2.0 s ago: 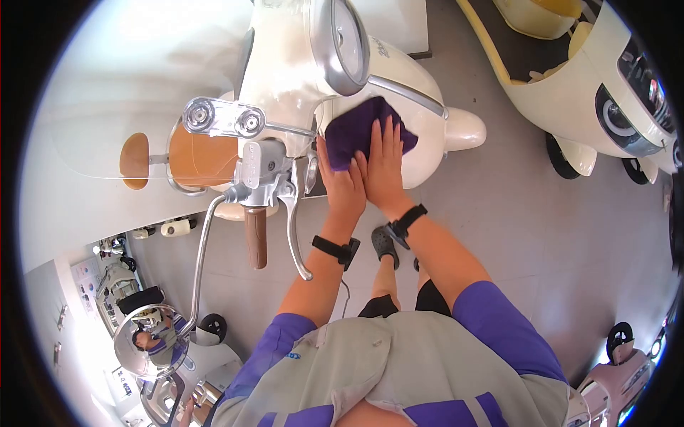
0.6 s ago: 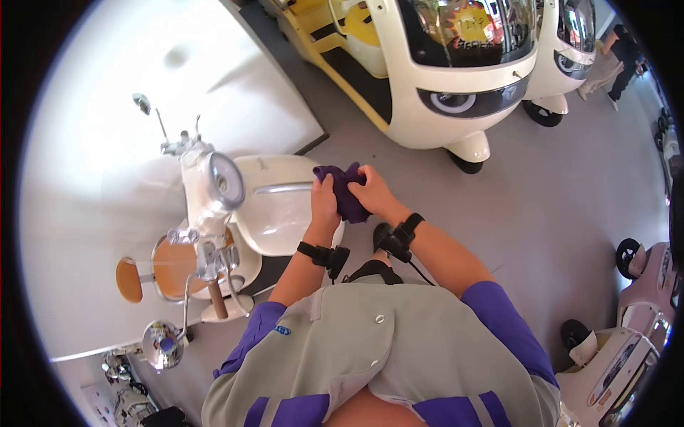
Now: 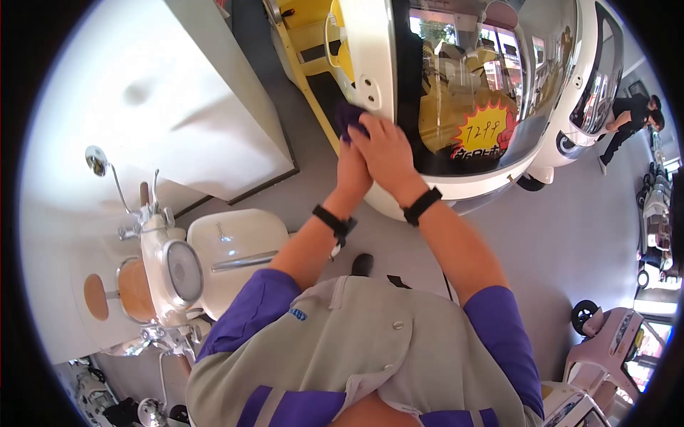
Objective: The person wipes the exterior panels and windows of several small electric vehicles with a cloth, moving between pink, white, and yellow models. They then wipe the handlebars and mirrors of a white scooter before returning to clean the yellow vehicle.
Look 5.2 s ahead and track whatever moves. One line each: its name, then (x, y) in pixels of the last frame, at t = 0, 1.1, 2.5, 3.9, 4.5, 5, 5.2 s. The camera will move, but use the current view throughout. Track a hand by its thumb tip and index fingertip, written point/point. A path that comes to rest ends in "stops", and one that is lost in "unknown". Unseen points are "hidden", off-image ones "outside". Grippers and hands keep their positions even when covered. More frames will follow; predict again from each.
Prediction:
purple cloth: (351, 117) (353, 114) (454, 200) (539, 155) (570, 133) (607, 176) (614, 189)
left hand: (373, 152)/(368, 132) (377, 144)/(374, 124) (452, 205)/(446, 209) (541, 163)/(537, 158) (568, 134)/(565, 132) (607, 176)/(605, 178) (612, 188)/(610, 188)
right hand: (361, 145)/(352, 130) (388, 142)/(372, 119) (468, 207)/(469, 199) (542, 161)/(543, 147) (574, 138)/(576, 133) (608, 180)/(610, 179) (618, 193)/(619, 190)

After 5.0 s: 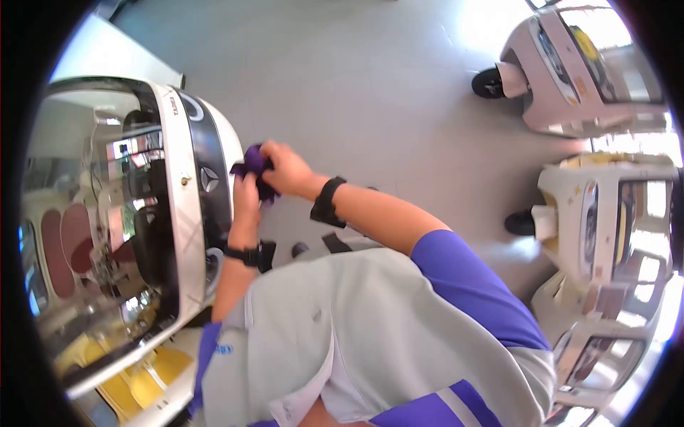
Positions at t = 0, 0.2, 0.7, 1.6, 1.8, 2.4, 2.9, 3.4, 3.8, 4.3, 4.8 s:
purple cloth: (255, 170) (293, 124) (196, 114) (133, 82) (107, 69) outside outside hidden hidden hidden hidden
left hand: (255, 171)/(261, 162) (289, 131)/(290, 125) (196, 121)/(192, 117) (141, 72)/(143, 73) (115, 71)/(111, 75) outside outside unknown
right hand: (266, 172)/(262, 154) (304, 121)/(297, 105) (204, 103)/(195, 95) (136, 77)/(126, 83) (112, 57)/(106, 58) outside outside unknown

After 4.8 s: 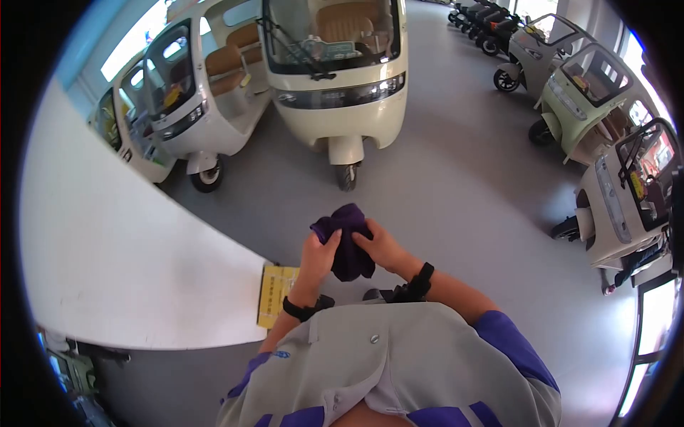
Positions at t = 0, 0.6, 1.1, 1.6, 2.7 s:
purple cloth: (346, 239) (398, 95) (397, 52) (401, 40) (400, 9)
left hand: (339, 229)/(339, 224) (389, 85)/(385, 84) (391, 57)/(393, 49) (399, 42)/(400, 36) (399, 14)/(397, 7)
right hand: (352, 233)/(354, 224) (410, 96)/(411, 92) (403, 57)/(405, 52) (404, 46)/(404, 39) (403, 11)/(401, 5)

